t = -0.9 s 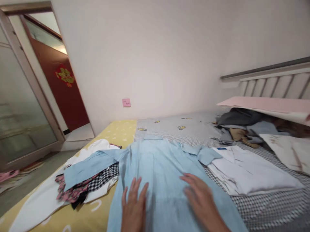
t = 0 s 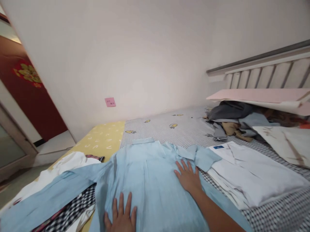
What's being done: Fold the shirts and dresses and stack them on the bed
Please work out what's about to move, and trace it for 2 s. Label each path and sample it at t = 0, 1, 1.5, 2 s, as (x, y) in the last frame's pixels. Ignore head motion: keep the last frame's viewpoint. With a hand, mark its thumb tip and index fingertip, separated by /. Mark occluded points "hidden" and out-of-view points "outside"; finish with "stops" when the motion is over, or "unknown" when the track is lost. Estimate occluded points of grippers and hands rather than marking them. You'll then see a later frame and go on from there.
light blue long-sleeved shirt: (153, 197) (152, 189) (153, 188) (159, 201)
right hand: (176, 170)/(177, 162) (169, 144)/(175, 140) (173, 145)/(177, 138) (186, 210)/(180, 192)

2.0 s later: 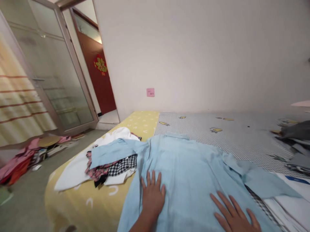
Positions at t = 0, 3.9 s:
light blue long-sleeved shirt: (186, 190) (176, 202)
left hand: (163, 185)/(161, 172) (205, 190)/(217, 186)

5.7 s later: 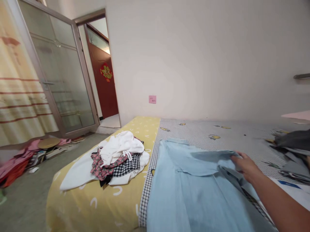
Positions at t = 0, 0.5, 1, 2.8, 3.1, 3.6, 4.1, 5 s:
light blue long-sleeved shirt: (201, 200) (215, 224) (213, 224) (207, 196) (199, 191) (193, 183) (196, 184) (193, 191)
right hand: (226, 153)/(230, 151) outside outside (181, 193)/(178, 195) (172, 167)/(167, 162) (156, 148)/(159, 144) (156, 150)/(158, 145) unknown

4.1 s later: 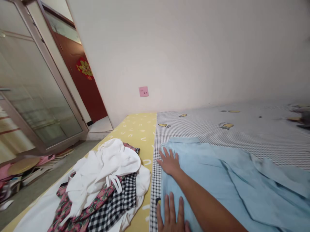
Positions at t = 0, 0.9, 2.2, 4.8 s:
light blue long-sleeved shirt: (228, 206) (230, 225) (220, 221) (229, 230)
left hand: (189, 217)/(181, 197) (179, 214)/(181, 195) (182, 215)/(182, 196) (182, 216)/(181, 196)

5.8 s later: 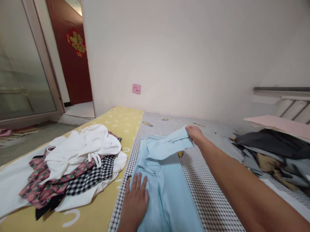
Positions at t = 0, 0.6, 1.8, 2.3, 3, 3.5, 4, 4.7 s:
light blue long-sleeved shirt: (165, 193) (163, 188) (160, 186) (158, 184) (163, 195) (160, 226) outside outside

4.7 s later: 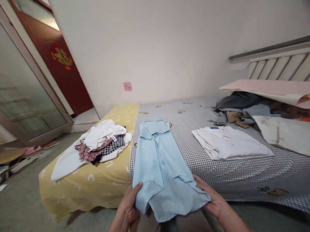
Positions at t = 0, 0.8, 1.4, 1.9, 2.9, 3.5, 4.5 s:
light blue long-sleeved shirt: (160, 164) (162, 167) (160, 164) (159, 164) (162, 166) (159, 161) (159, 155)
left hand: (144, 181)/(144, 181) (161, 176)/(160, 178) (179, 171)/(176, 176) (171, 181)/(164, 185) (121, 196)/(122, 187) (143, 192)/(154, 189) unknown
right hand: (190, 182)/(187, 176) (203, 186)/(202, 186) (202, 191)/(199, 190) (202, 191)/(199, 189) (202, 183)/(201, 177) (177, 186)/(168, 188) (177, 152)/(174, 150)

